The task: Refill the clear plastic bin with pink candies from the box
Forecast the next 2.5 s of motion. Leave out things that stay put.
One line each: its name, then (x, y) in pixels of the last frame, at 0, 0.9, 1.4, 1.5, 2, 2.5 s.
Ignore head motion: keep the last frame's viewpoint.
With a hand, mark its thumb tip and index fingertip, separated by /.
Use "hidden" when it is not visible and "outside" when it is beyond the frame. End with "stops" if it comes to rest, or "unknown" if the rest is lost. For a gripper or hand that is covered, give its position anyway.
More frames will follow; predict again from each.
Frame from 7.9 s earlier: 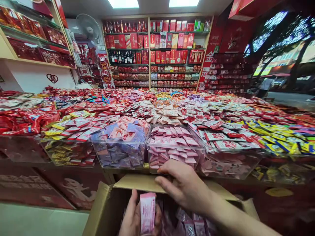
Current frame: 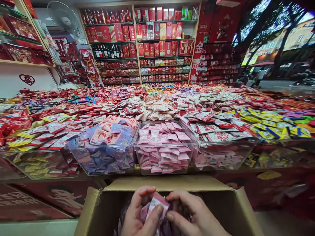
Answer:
handful of pink candy packets: (157, 208) (176, 189) (171, 203) (170, 201) (173, 203) (159, 202)
left hand: (164, 203)/(157, 186) (175, 196)/(169, 176) (163, 190)/(170, 188) (170, 197)/(174, 190) (176, 213)/(172, 196) (163, 201)/(155, 185)
right hand: (169, 215)/(166, 203) (180, 207)/(176, 186) (178, 215)/(178, 184) (179, 212)/(177, 189) (180, 206)/(184, 205) (167, 127)/(168, 126)

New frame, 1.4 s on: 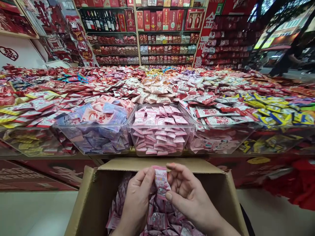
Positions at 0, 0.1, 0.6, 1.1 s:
handful of pink candy packets: (161, 182) (160, 180) (163, 182) (149, 181)
left hand: (154, 171)/(161, 169) (161, 177)/(165, 171) (165, 190)/(163, 176) (153, 180)/(146, 166)
right hand: (167, 192)/(169, 166) (168, 189)/(168, 170) (169, 185)/(173, 184) (163, 110)/(163, 109)

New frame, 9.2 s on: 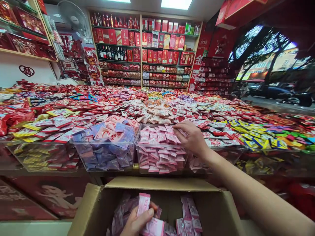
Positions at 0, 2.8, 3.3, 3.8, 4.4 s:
right hand: (176, 136)/(171, 134) (158, 128)/(154, 130) (159, 171)/(151, 166) (173, 214)/(172, 211) (178, 218)/(172, 214)

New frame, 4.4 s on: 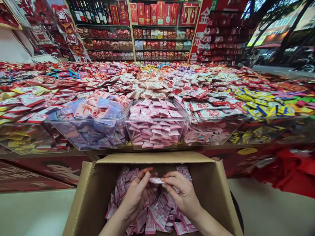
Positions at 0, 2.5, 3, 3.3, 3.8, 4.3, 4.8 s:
handful of pink candy packets: hidden hidden hidden hidden (151, 192) (152, 186) (153, 185)
right hand: (167, 185)/(162, 182) (126, 161)/(127, 160) (163, 207)/(156, 200) (160, 213)/(155, 207) (155, 189)/(151, 186) (157, 176)/(155, 171) (159, 182)/(155, 171)

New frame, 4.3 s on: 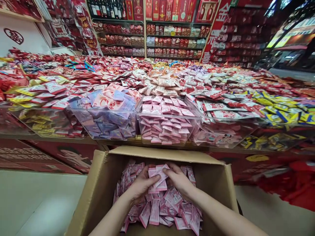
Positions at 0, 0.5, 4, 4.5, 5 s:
handful of pink candy packets: (158, 178) (158, 178) hidden (148, 184) (170, 178)
right hand: (164, 170)/(161, 165) (165, 176)/(162, 165) (144, 99)/(142, 98) (150, 160)/(141, 152) (178, 182)/(172, 174)

